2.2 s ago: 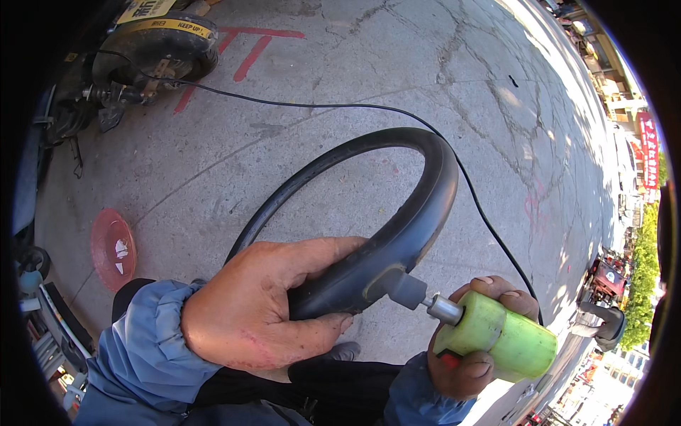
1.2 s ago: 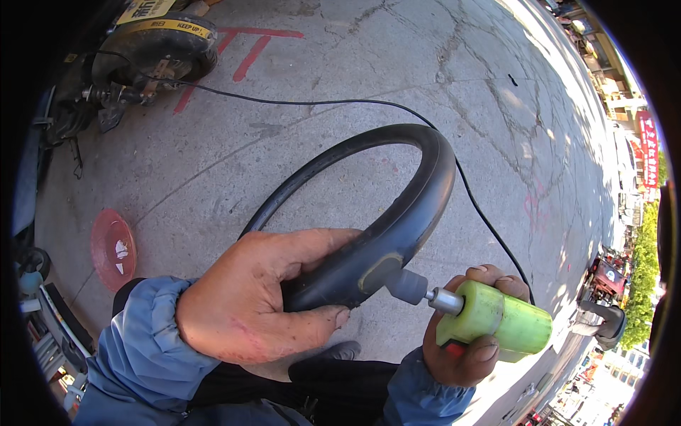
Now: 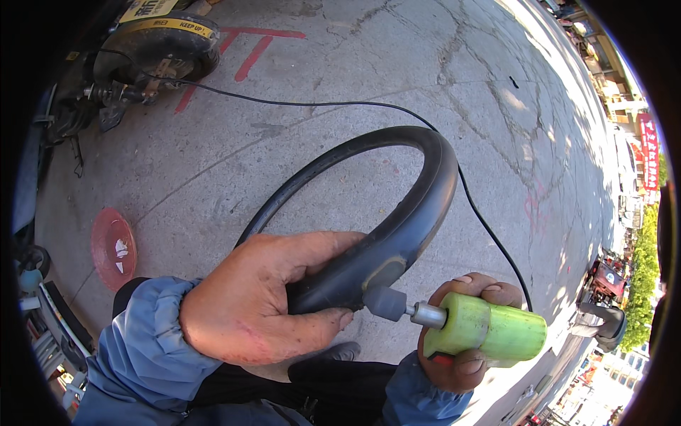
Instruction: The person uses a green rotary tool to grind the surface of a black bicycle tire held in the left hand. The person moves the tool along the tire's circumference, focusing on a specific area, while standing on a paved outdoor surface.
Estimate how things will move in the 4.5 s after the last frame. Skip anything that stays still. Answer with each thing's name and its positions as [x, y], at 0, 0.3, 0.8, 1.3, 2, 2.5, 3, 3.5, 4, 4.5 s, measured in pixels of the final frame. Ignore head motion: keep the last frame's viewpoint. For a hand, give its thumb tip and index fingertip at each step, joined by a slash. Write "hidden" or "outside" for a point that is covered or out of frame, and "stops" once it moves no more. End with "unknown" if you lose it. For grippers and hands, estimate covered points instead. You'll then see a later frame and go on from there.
black rubber inner tube: [410, 228] [407, 225] [409, 228] [409, 238] [410, 255] stops
green rotary grinding tool: [480, 327] [482, 325] [478, 333] [489, 340] [484, 351] [474, 353] [483, 353] [482, 350] [483, 349] [473, 351]
left hand: [345, 319]/[368, 249] [341, 317]/[366, 248] [343, 319]/[368, 253] [340, 321]/[373, 261] [341, 332]/[373, 265] [344, 329]/[377, 258] [344, 331]/[377, 260] [339, 325]/[378, 247] stops
right hand: [466, 358]/[492, 286] [468, 363]/[494, 283] [455, 364]/[497, 287] [444, 373]/[513, 299] [464, 378]/[516, 299] [449, 383]/[507, 303] [461, 380]/[516, 301] [463, 374]/[516, 300] [463, 375]/[515, 301] [454, 379]/[511, 301]

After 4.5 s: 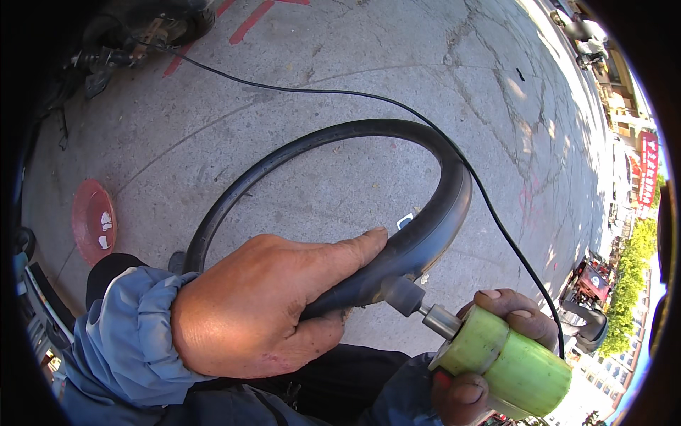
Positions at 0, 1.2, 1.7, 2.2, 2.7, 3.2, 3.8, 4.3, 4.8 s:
right hand: [481, 392]/[534, 301] [479, 391]/[532, 300] [461, 402]/[524, 302] [460, 406]/[521, 303] [449, 411]/[517, 308] [471, 398]/[523, 298] [472, 396]/[527, 299] [458, 404]/[525, 305] outside/[523, 316]

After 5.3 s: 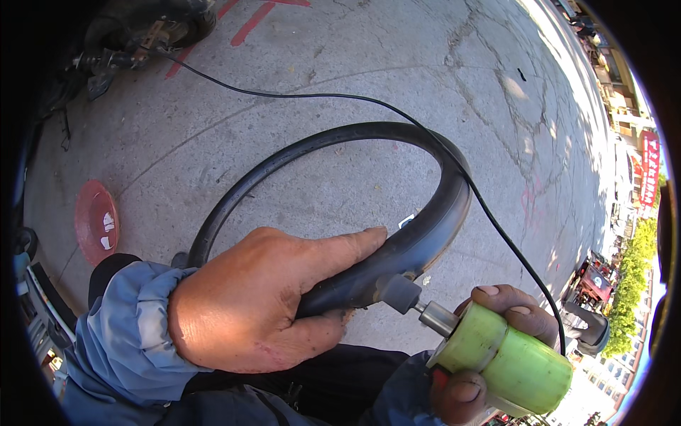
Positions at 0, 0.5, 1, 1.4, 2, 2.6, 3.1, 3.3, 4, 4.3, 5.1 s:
green rotary grinding tool: [495, 354] [489, 363] [491, 355] [500, 349] [506, 349] [496, 350] [506, 346] [498, 345] [510, 343] [504, 346] [488, 349]
right hand: [469, 393]/[535, 300] [444, 416]/[520, 312] [457, 397]/[525, 302] [476, 383]/[535, 293] [461, 376]/[535, 301] [469, 386]/[531, 294] [473, 372]/[536, 287] [472, 379]/[531, 290] [480, 369]/[538, 288] [469, 367]/[532, 286] [453, 377]/[524, 290]

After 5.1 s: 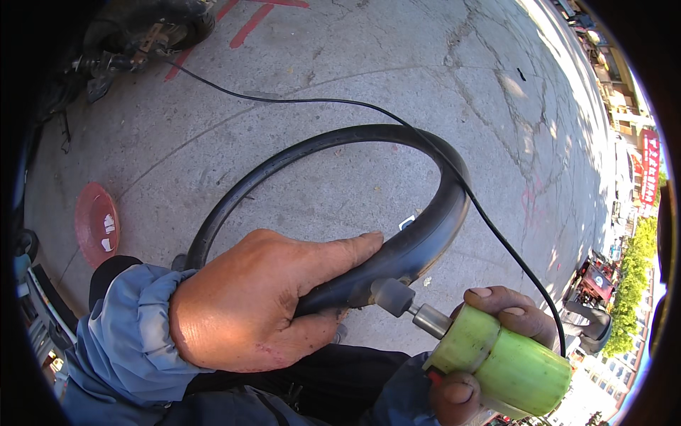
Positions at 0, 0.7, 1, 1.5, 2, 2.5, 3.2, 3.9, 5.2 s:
green rotary grinding tool: [492, 355] [489, 360] [492, 357] [498, 350] [494, 352] [484, 355] [482, 359] [488, 369] [510, 352]
right hand: [456, 384]/[529, 294] [452, 401]/[526, 302] [450, 406]/[526, 302] [471, 394]/[528, 298] [454, 403]/[523, 302] [444, 413]/[512, 306] [434, 418]/[509, 311] [423, 417]/[503, 316] [479, 382]/[538, 292]

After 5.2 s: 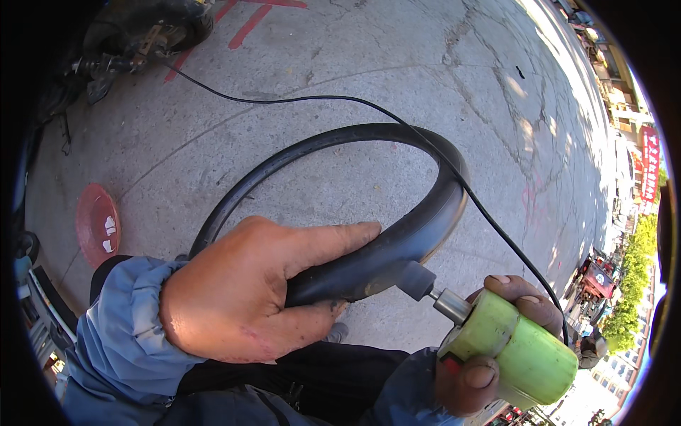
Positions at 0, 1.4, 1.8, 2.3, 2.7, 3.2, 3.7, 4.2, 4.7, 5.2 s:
black rubber inner tube: [417, 230] [417, 202] [417, 203] [418, 205] [419, 205] [416, 202] [414, 200] [413, 196] stops
green rotary grinding tool: [504, 342] [493, 327] [494, 324] [500, 319] [498, 319] [497, 315] [490, 317] [488, 316] [492, 313] [495, 308]
left hand: [326, 311]/[374, 233] [323, 294]/[365, 210] [330, 292]/[364, 210] [335, 293]/[370, 212] [336, 294]/[368, 211] [325, 295]/[364, 211] [321, 293]/[363, 209] [321, 289]/[363, 203] stops
right hand: [472, 370]/[532, 284] [456, 359]/[516, 282] [466, 362]/[513, 280] [478, 350]/[523, 278] [476, 351]/[518, 276] [486, 349]/[519, 266] [474, 348]/[510, 263] [480, 351]/[509, 267] [487, 349]/[511, 267] [498, 346]/[509, 263]

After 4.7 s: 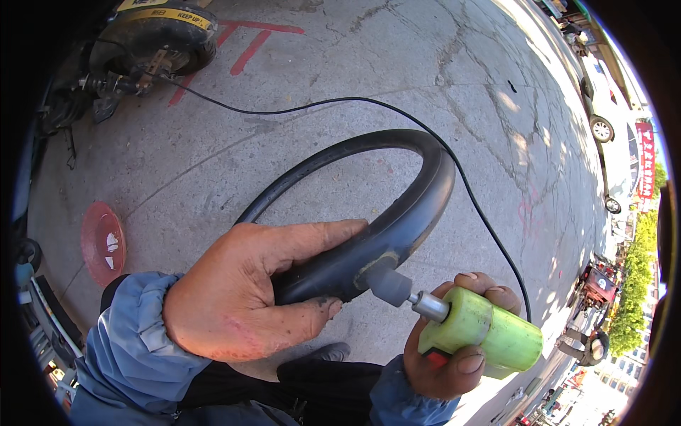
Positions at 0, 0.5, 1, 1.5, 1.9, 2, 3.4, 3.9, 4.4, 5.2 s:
black rubber inner tube: [403, 224] [404, 221] [402, 220] [403, 220] [401, 218] [403, 217] [408, 217] [382, 202] [389, 200] [403, 206]
green rotary grinding tool: [478, 328] [481, 323] [471, 322] [466, 324] [465, 324] [470, 324] [531, 356] [515, 358] [502, 359] [506, 358]
left hand: [322, 311]/[358, 231] [321, 308]/[359, 231] [323, 309]/[356, 229] [323, 307]/[358, 227] [320, 307]/[358, 225] [321, 307]/[358, 224] [357, 343]/[384, 234] [345, 322]/[362, 226] [349, 323]/[368, 243] [343, 325]/[382, 235]
right hand: [471, 360]/[497, 284] [481, 356]/[496, 280] [467, 356]/[487, 280] [465, 358]/[479, 279] [455, 355]/[473, 271] [467, 360]/[480, 275] [509, 409]/[557, 308] [490, 377]/[552, 311] [461, 384]/[535, 311] [479, 374]/[538, 312]

